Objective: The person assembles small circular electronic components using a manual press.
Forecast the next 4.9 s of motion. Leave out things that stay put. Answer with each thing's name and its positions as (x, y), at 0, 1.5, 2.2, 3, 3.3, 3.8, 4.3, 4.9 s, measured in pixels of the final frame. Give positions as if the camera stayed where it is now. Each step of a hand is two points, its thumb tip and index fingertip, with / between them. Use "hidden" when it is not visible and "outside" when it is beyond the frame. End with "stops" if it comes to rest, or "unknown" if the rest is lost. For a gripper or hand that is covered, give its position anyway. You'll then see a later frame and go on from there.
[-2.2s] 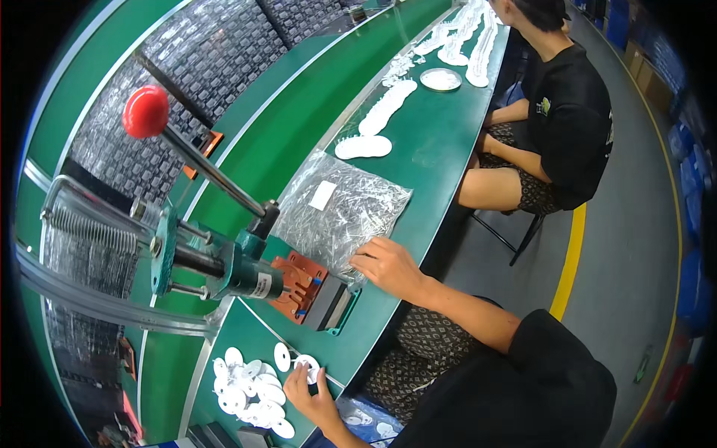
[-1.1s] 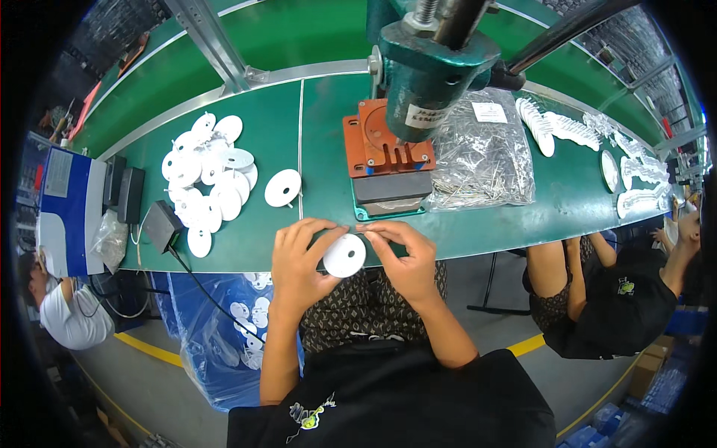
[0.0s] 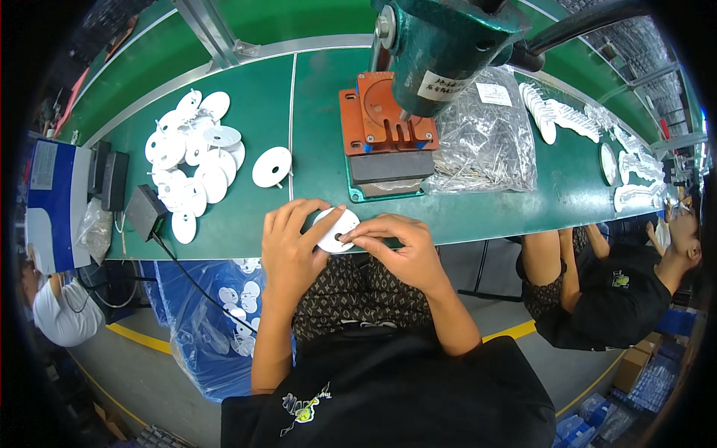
steel press lever with red ball knob: (594, 19) (594, 19) (511, 184) outside stops
white plastic disc: (335, 230) (381, 111) (372, 110) (419, 231) (561, 142) (544, 137) (550, 135) (550, 135)
white plastic disc: (271, 167) (271, 167) (271, 167) (271, 167) (271, 167) (278, 168) (341, 210) (348, 216)
left hand: (331, 236)/(340, 208) (304, 226)/(309, 207) (373, 150)/(347, 92) (382, 240)/(385, 221) (285, 174)/(274, 149) (284, 182)/(271, 156) (331, 224)/(335, 199) (355, 238)/(357, 211)
right hand: (356, 242)/(354, 232) (387, 179)/(387, 142) (544, 358)/(505, 331) (416, 235)/(421, 212) (563, 153)/(567, 140) (537, 152)/(546, 129) (449, 178)/(456, 170) (456, 178)/(462, 169)

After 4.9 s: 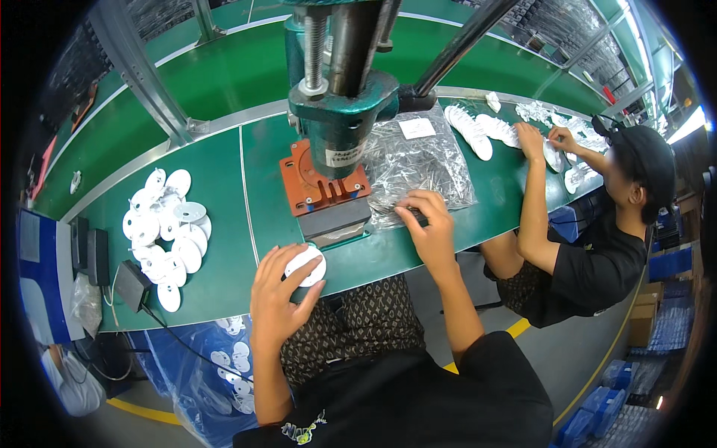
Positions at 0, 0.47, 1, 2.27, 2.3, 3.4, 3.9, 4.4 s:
white plastic disc: (305, 267) (305, 267) (304, 270) (331, 176) (328, 174) (277, 248) (492, 158) (483, 149)
thin metal pin: hidden (359, 250) (318, 271) hidden hidden hidden hidden hidden
left hand: (319, 284)/(315, 261) (320, 287)/(309, 261) (322, 286)/(310, 263) (349, 191)/(335, 165) (349, 191)/(336, 164) (286, 248)/(292, 217) (208, 252)/(180, 235) (190, 246)/(173, 230)
right hand: (399, 211)/(403, 202) (371, 246)/(374, 237) (325, 278)/(323, 268) (435, 168)/(519, 128) (468, 115)/(543, 79) (331, 275)/(337, 262) (475, 163)/(492, 154) (470, 166)/(486, 158)

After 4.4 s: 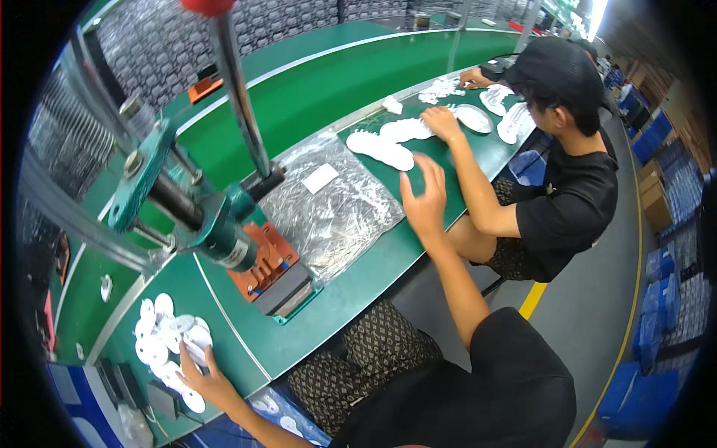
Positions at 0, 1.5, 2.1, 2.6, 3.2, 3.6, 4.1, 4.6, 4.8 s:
steel press lever with red ball knob: (236, 90) (236, 90) (236, 90) (236, 90) (236, 90) (236, 90) (233, 110) (330, 241) (257, 94)
white plastic disc: hidden (280, 331) (281, 337) (280, 335) (249, 259) (239, 242) (254, 248) (253, 247) (262, 264)
thin metal pin: hidden (334, 253) (297, 329) hidden hidden hidden hidden hidden hidden
left hand: (200, 352)/(182, 344) (292, 346)/(280, 330) (304, 344)/(287, 329) (285, 346)/(270, 331) (249, 279)/(243, 258) (255, 261)/(232, 244) (274, 261)/(237, 247) (268, 268)/(236, 244) (271, 280)/(249, 268)
right hand: (399, 183)/(410, 166) (347, 245)/(344, 249) (307, 329)/(304, 321) (305, 341)/(296, 321) (314, 319)/(312, 312) (315, 317)/(313, 310) (149, 4)/(181, 5) (414, 314)/(402, 338) (289, 239)/(332, 98)

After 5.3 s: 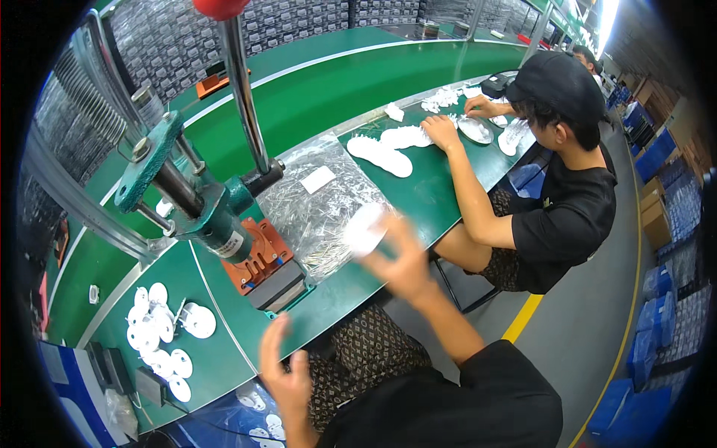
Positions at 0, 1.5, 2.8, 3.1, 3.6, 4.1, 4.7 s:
steel press lever with red ball knob: (240, 84) (240, 84) (240, 84) (240, 84) (240, 84) (240, 84) (300, 143)
white plastic disc: (365, 230) (400, 166) (400, 166) (400, 166) (400, 166) (400, 166) hidden
white plastic disc: (201, 321) (259, 337) (257, 337) (255, 337) (249, 304) (248, 247) (252, 250)
left hand: (289, 347)/(275, 320) (274, 349)/(260, 344) (277, 348)/(261, 341) (268, 344)/(242, 326) (255, 327)/(252, 306) (270, 267)/(246, 250) (267, 270)/(238, 238)
right hand: (361, 256)/(371, 230) (318, 308)/(318, 300) (264, 326)/(262, 321) (264, 335)/(249, 319) (361, 439)/(358, 442) outside (376, 113)/(311, 87)

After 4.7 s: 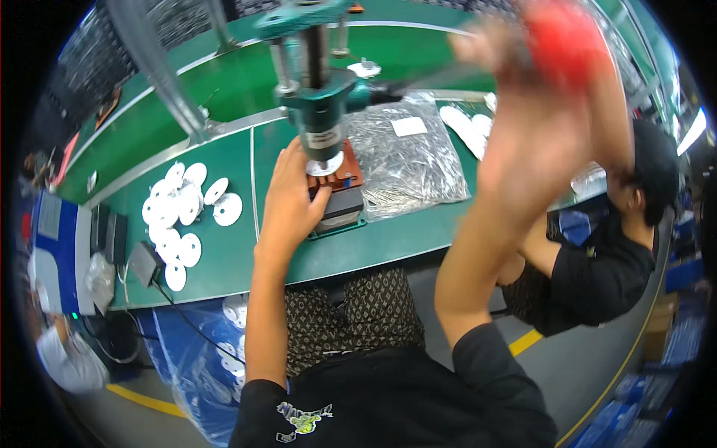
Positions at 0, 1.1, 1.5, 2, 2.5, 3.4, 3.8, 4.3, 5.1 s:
steel press lever with red ball knob: (465, 72) (422, 22) stops
white plastic disc: (325, 161) (492, 170) (492, 161) (492, 155) stops
white plastic disc: (216, 190) (216, 190) (219, 184) (301, 244) stops
thin metal pin: hidden hidden hidden hidden (394, 200) (339, 232) (314, 246) (321, 243) hidden
left hand: (332, 186)/(318, 144) (249, 207)/(234, 188) (216, 198)/(213, 179) (303, 266)/(296, 246) (311, 267)/(302, 244) (317, 262)/(308, 242) (312, 265)/(304, 244) (318, 262)/(308, 241) (304, 264)/(301, 246)
right hand: (557, 80)/(503, 36) (471, 181)/(494, 167) (483, 167)/(495, 155) (391, 203)/(391, 193) (402, 205)/(400, 198) (320, 253)/(315, 242) (322, 249)/(318, 238) (323, 247)/(326, 230) (308, 268)/(308, 253)

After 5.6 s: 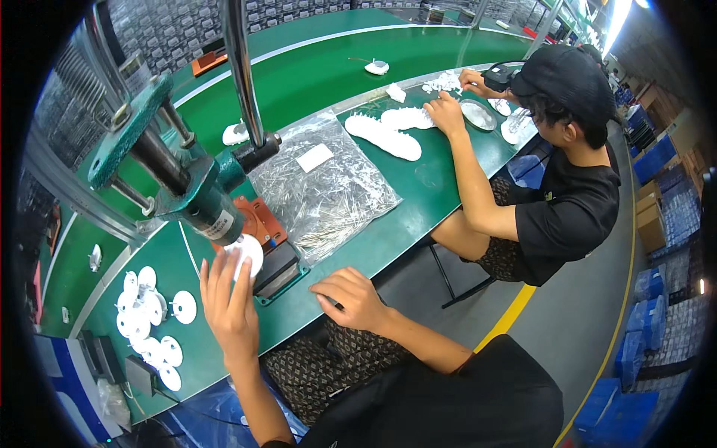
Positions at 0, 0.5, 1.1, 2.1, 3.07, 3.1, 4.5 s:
steel press lever with red ball knob: (239, 62) (239, 62) (265, 193) (312, 65) (312, 65) (312, 65) hidden
white plastic disc: (243, 256) (231, 225) (210, 203) (402, 171) (411, 150) stops
left hand: (246, 281)/(246, 259) (247, 242)/(225, 229) (219, 223)/(188, 199) (236, 336)/(225, 320) (215, 318)/(194, 303) (213, 318)/(194, 303) (291, 359)/(291, 357)
right hand: (322, 297)/(317, 289) (271, 231)/(289, 165) (346, 290)/(332, 280) (382, 185)/(400, 167) (313, 239)/(315, 235) (314, 239)/(315, 235) (294, 301)/(290, 295)

